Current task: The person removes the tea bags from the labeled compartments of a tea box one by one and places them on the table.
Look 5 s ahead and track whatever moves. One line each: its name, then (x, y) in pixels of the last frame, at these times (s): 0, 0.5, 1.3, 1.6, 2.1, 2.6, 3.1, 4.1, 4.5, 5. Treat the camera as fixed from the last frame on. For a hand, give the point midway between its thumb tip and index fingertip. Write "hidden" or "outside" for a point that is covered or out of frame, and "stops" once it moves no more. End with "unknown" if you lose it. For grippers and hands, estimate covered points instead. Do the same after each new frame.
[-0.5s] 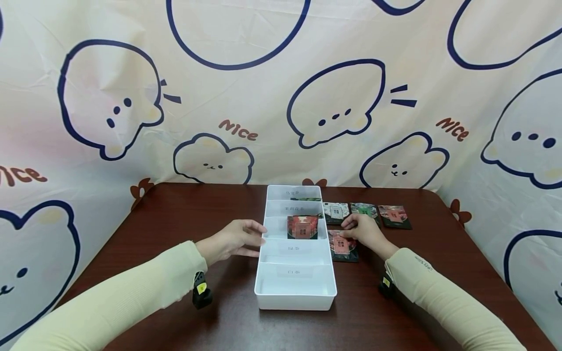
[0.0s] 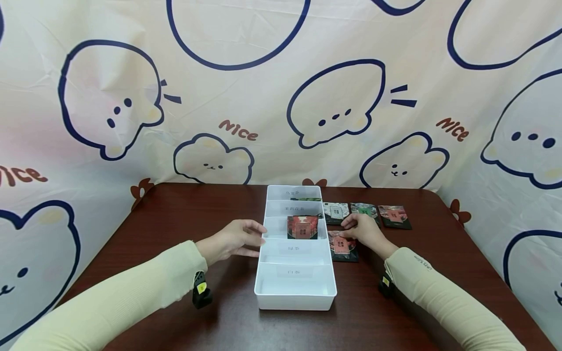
red tea bag: (303, 227) (303, 227) (303, 227) (303, 227) (303, 227) (303, 227) (303, 228) (309, 204) (333, 198) (358, 211)
right hand: (337, 229) (338, 229) (321, 194) (309, 203) (305, 212) (304, 218) (304, 220) (317, 196) (338, 182) (362, 195)

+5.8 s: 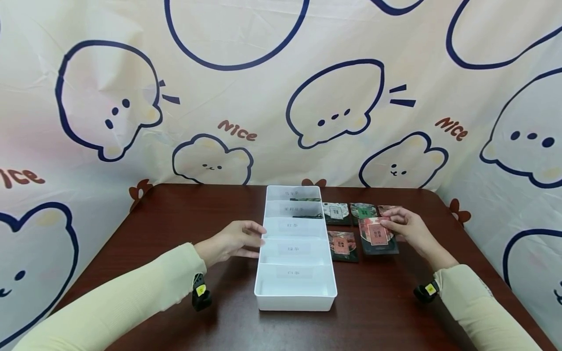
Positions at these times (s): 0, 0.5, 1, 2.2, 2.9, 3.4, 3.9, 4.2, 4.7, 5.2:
red tea bag: (378, 236) (377, 243) (376, 246) stops
right hand: (376, 218) (372, 226) (371, 231) (371, 233) (371, 234) (367, 213) (347, 187) (323, 188) (301, 205) (299, 213)

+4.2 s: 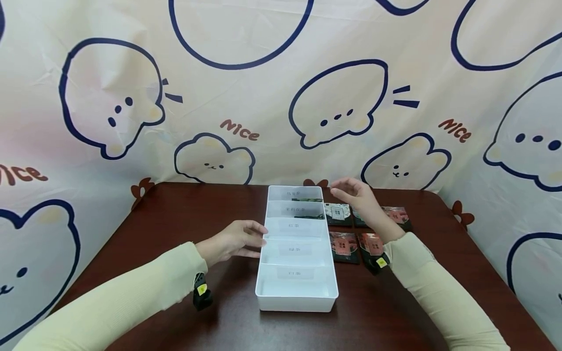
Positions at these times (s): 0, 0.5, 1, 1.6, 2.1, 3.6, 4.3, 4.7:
teal tea bag: (306, 216) (306, 216) (306, 216) (305, 217) (306, 216) (357, 192) (401, 223) (415, 235)
right hand: (325, 189) (303, 206) (300, 213) (300, 219) (301, 217) (352, 175) (392, 204) (401, 216)

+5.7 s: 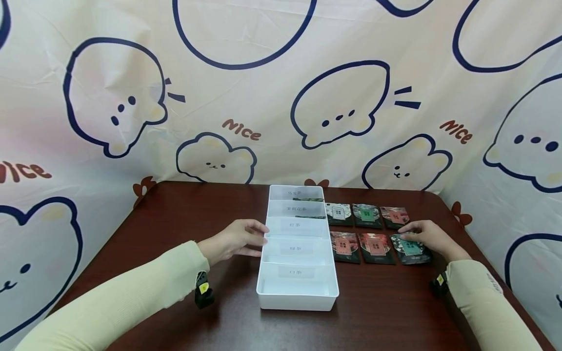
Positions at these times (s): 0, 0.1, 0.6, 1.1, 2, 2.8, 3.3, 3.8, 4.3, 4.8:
right hand: (392, 235) (392, 236) (393, 236) (394, 237) (395, 223) (345, 181) (315, 197) (306, 207) (303, 215) (304, 219)

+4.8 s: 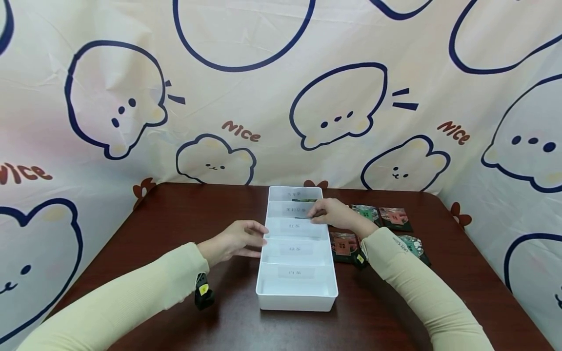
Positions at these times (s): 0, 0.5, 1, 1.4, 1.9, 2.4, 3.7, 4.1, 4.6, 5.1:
teal tea bag: (307, 217) (308, 211) (334, 196) (349, 206) (361, 234) (356, 268) (352, 290) stops
right hand: (303, 220) (305, 206) (329, 177) (345, 190) (355, 216) (347, 248) (339, 271) (338, 272) stops

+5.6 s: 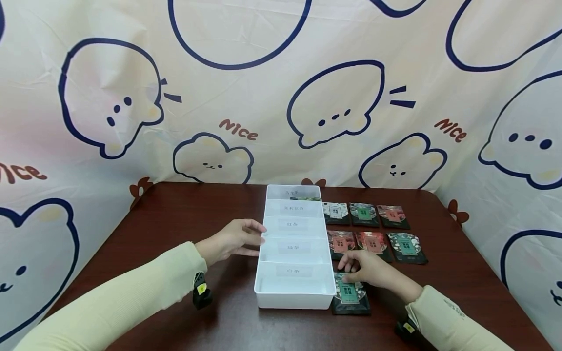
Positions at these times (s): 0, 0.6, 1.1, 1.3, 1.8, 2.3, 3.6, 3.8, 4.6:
green tea bag: (305, 198) (305, 198) (305, 198) (305, 198) (305, 198) (302, 199) (305, 195) (306, 192) (331, 179)
right hand: (335, 274) (337, 262) (329, 197) (316, 185) (302, 189) (300, 199) (301, 193) (302, 185) (332, 163)

